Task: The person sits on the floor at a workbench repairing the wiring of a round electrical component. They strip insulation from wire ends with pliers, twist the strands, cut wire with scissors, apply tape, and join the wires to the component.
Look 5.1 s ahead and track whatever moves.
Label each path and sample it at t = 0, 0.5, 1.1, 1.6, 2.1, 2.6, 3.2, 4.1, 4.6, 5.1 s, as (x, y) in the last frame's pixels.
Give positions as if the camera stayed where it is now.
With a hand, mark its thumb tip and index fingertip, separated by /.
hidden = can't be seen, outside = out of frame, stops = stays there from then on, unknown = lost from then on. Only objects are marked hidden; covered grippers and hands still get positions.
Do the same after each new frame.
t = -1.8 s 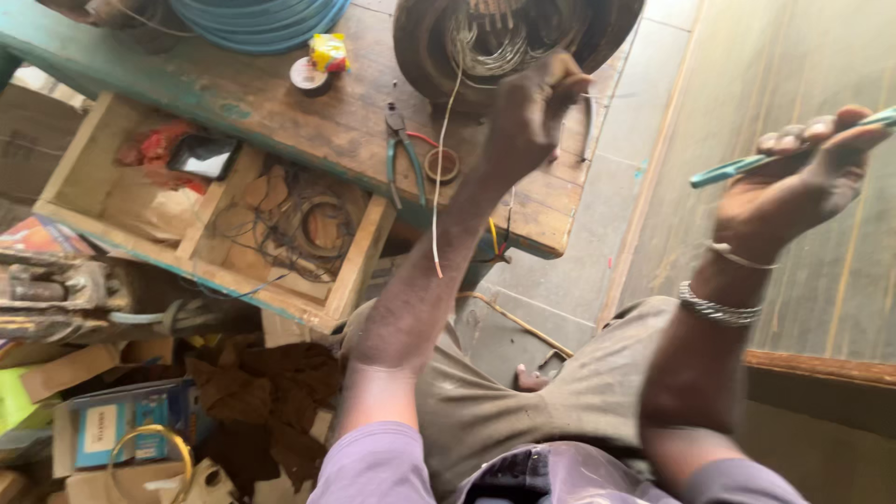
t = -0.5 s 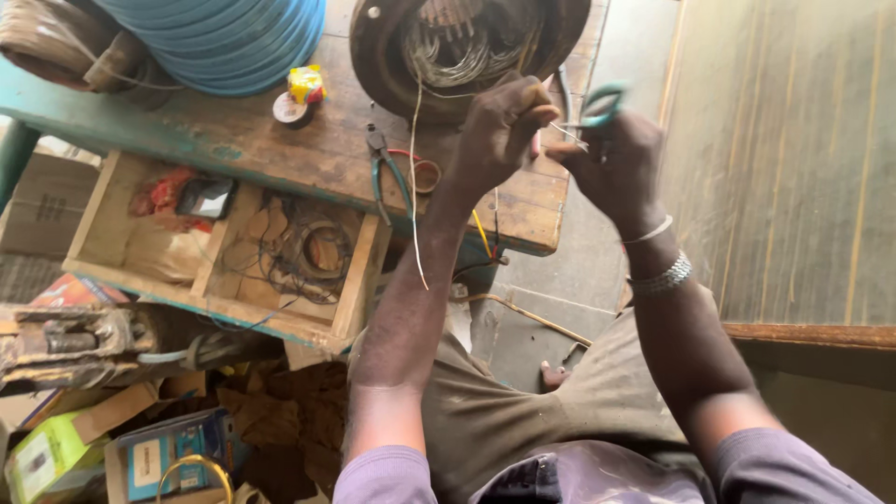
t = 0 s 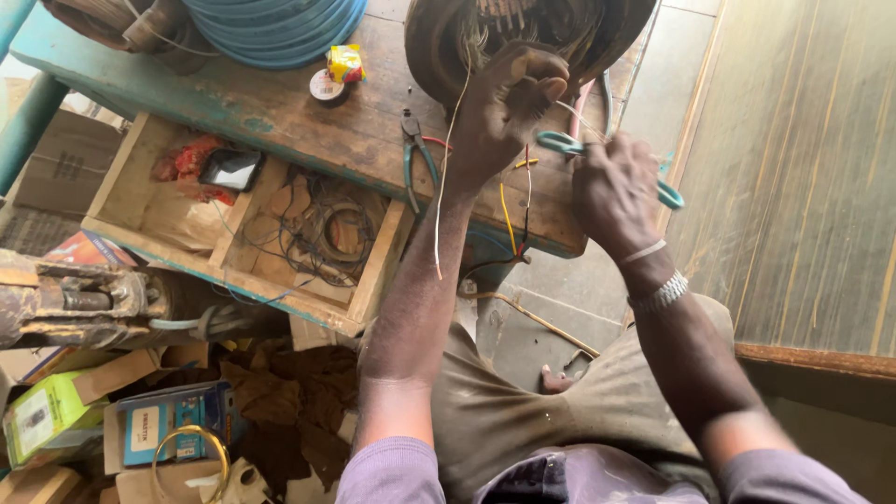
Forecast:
white lead wire: (567, 108) (561, 100) (565, 83) (592, 151) (564, 82) (567, 83) (568, 85) (574, 105) (573, 109) (570, 115)
cable with yellow, red and blue wires: (518, 255) (518, 255) (516, 254) (549, 259) (586, 240) (584, 242) (584, 245) (589, 228) (577, 235) (574, 233)
left hand: (561, 84)/(559, 76) (535, 109)/(551, 78) (574, 137)/(582, 134) (576, 133)/(594, 131) (582, 141)/(593, 131) (585, 145)/(594, 128) (586, 146)/(595, 126) (572, 179)/(580, 152) (591, 181)/(598, 150) (583, 171)/(589, 158)
right hand: (579, 155)/(587, 143) (528, 180)/(525, 160) (519, 243)/(514, 234) (578, 205)/(583, 201) (598, 152)/(599, 146) (604, 149)/(598, 147) (605, 152)/(603, 145) (625, 148)/(627, 140) (622, 150)/(623, 144) (615, 162)/(616, 155)

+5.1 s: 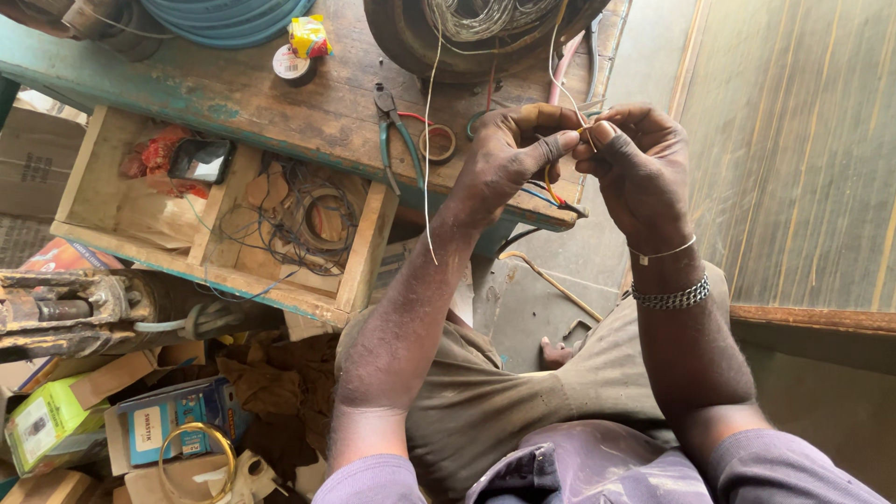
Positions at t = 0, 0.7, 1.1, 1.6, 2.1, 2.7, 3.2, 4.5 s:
white lead wire: (554, 78) (551, 77) (538, 70) (525, 72) (534, 70) (544, 68) (551, 65) (553, 62)
cable with yellow, red and blue wires: (564, 204) (562, 203) (556, 200) (542, 203) stops
left hand: (571, 137)/(577, 123) (566, 140)/(572, 127) (558, 135)/(562, 128) (540, 136)/(544, 135) (548, 132)/(549, 130) (551, 132)/(551, 125) stops
right hand: (605, 126)/(606, 118) (600, 131)/(598, 125) (590, 124)/(584, 121) (567, 136)/(594, 110) (559, 138)/(561, 134) (583, 145)/(589, 136) (558, 144)/(563, 133) (585, 141)/(564, 162)

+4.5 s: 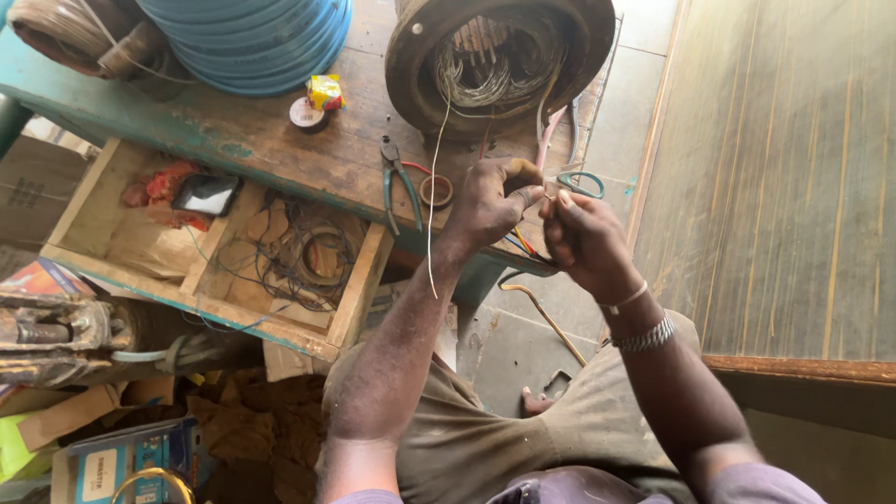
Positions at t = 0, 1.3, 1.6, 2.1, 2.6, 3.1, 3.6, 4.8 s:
pink and black handled pliers: (560, 119) (560, 119) (560, 119) (560, 119) (560, 119) (560, 119) (556, 124) (563, 216)
white lead wire: (539, 129) (543, 135) (551, 133) (544, 136) (552, 133) (535, 131) (508, 134) (508, 139)
cable with yellow, red and blue wires: (532, 252) (535, 256) (538, 256) (534, 257) (537, 257) (542, 261) (455, 250) (486, 257)
left hand: (541, 188)/(541, 180) (544, 192)/(543, 192) (549, 195)/(548, 187) (544, 191)/(544, 189) (549, 194)/(550, 184) (534, 197)/(544, 200) (495, 183)/(496, 186) (504, 185)/(512, 183)
right hand: (567, 198)/(548, 216) (556, 205)/(564, 191) (559, 208)/(557, 212) (568, 207)/(574, 200) (559, 204)/(558, 219) (549, 136)/(578, 125) (519, 157)/(568, 125) (583, 239)/(591, 213)

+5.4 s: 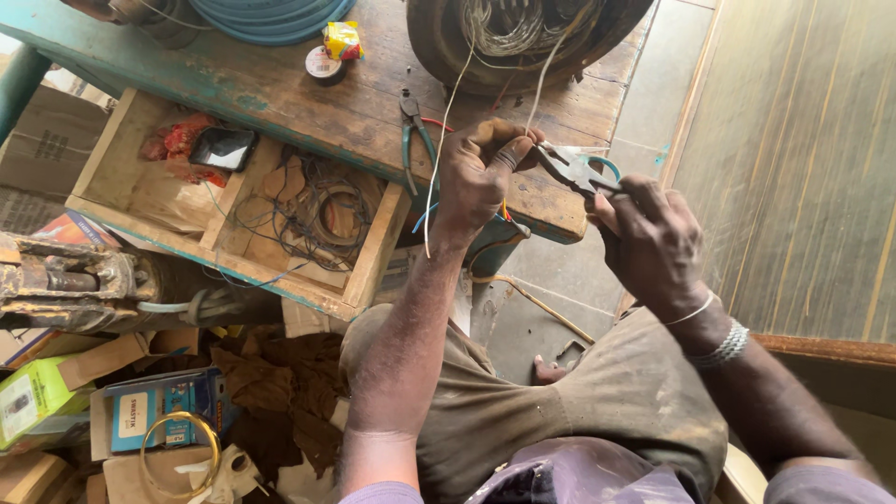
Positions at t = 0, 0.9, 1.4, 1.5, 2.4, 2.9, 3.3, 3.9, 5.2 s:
pink and black handled pliers: (587, 182) (582, 163) (578, 176) (579, 178) (585, 158) (578, 180) (614, 118) (563, 106) (563, 106)
teal-handled wire cutters: (413, 122) (413, 122) (413, 122) (413, 122) (413, 122) (413, 122) (413, 122) (413, 122) (484, 179)
white lead wire: (539, 91) (529, 83) (537, 82) (541, 85) (531, 83) (539, 84) (545, 95) (513, 82) (504, 79)
cable with yellow, red and blue wires: (508, 220) (503, 215) (500, 210) (502, 211) (505, 211) (501, 209) (509, 223) (461, 196) (443, 193)
left hand: (528, 138)/(535, 136) (518, 125)/(524, 129) (521, 126)/(528, 126) (522, 127)/(530, 127) (521, 123)/(527, 125) (522, 120)/(526, 123) (529, 145)/(534, 146) (496, 115)/(495, 119) (484, 118)/(486, 120)
right hand: (590, 213)/(593, 200) (592, 203)/(603, 162) (582, 230)/(585, 211) (587, 235)/(580, 222) (604, 193)/(607, 165) (603, 241)/(583, 240) (638, 170)/(637, 135) (514, 165)/(502, 157) (510, 207)/(512, 188)

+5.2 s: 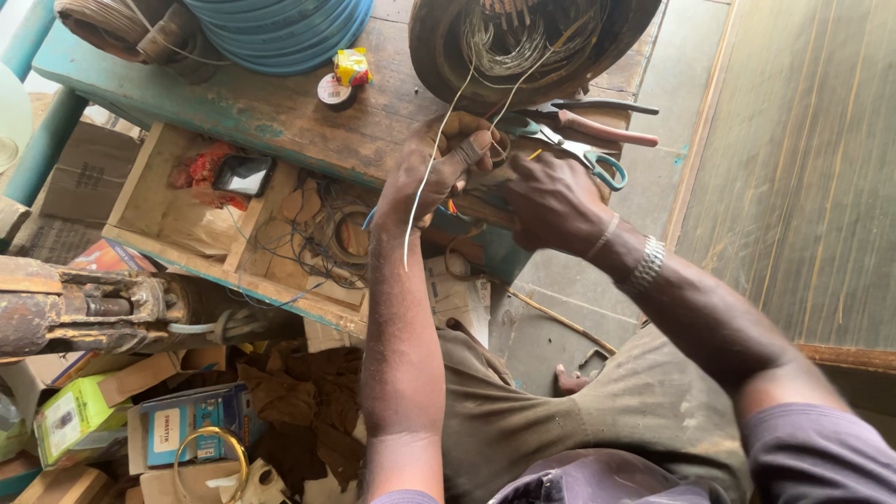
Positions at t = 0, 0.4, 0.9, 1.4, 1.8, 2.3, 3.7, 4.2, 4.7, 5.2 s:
pink and black handled pliers: (571, 118) (571, 118) (571, 118) (571, 118) (571, 118) (571, 118) (571, 118) (574, 116) (594, 114) (645, 165)
teal-handled wire cutters: (493, 196) (584, 189) (545, 195) (546, 191) (547, 195) (557, 201) (581, 208) (439, 160) stops
white lead wire: (510, 95) (528, 104) (519, 100) (521, 100) (524, 101) (547, 106) (515, 112) (518, 106) (534, 101) (542, 104)
cable with yellow, red and blue wires: (454, 210) (496, 232) (431, 215) (431, 217) (431, 217) (438, 221) (475, 229) (466, 222) (480, 224) (495, 231)
left hand: (491, 134)/(494, 136) (524, 151)/(522, 152) (522, 149)/(519, 148) (524, 151)/(520, 153) (526, 154)/(521, 154) (542, 167)/(543, 158) (499, 160)/(501, 156) (501, 157)/(501, 152) (515, 150)/(521, 155) (535, 157)/(535, 158)
right hand: (522, 219)/(524, 199) (582, 247)/(569, 236) (545, 280)/(521, 214) (551, 272)/(524, 210) (545, 271)/(524, 209) (538, 244)/(528, 220) (566, 239)/(581, 208) (514, 169)/(534, 138) (623, 153)/(621, 134) (674, 206)/(656, 188)

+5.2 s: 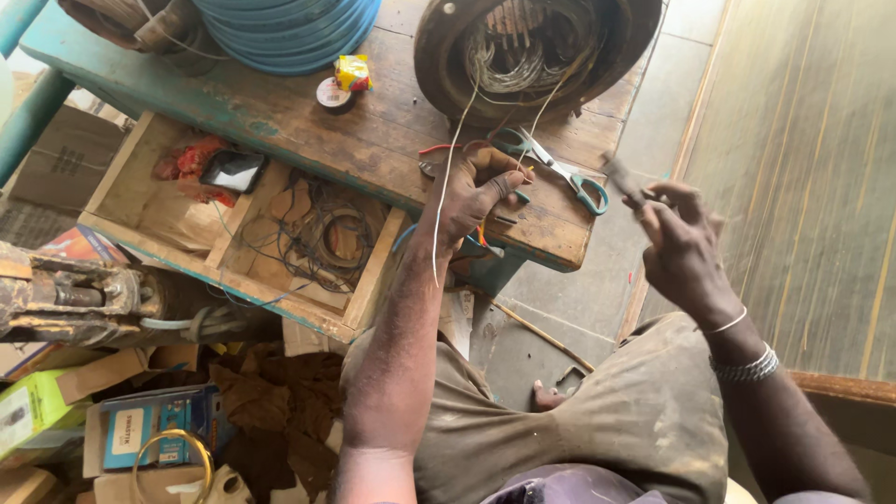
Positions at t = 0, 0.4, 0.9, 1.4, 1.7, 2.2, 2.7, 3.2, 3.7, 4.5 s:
pink and black handled pliers: (630, 189) (586, 200) (584, 200) (580, 214) (594, 223) (605, 99) (594, 117) (594, 117) (595, 116) (606, 109)
white lead wire: (535, 123) (537, 123) (539, 120) (546, 118) (536, 120) (538, 118) (545, 118) (547, 114) stops
cable with yellow, red and blue wires: (483, 244) (488, 247) (491, 247) (492, 242) (488, 246) (491, 249) (425, 220) (493, 246) (495, 246) (488, 238)
left hand: (526, 174)/(526, 174) (521, 179)/(525, 180) (524, 181)/(528, 179) (529, 175)/(534, 174) (522, 174)/(527, 173) (529, 185)/(519, 169) (552, 179)/(529, 175) (537, 157)/(525, 181) (527, 169)/(530, 169) (525, 157)/(525, 154)
right hand: (654, 230)/(638, 212) (606, 219)/(613, 192) (611, 218)/(612, 202) (614, 250)/(624, 273) (653, 273)/(619, 267) (589, 120)/(599, 117) (595, 82)/(589, 71) (595, 83)/(590, 75) (593, 83)/(590, 74) (571, 180)/(574, 159)

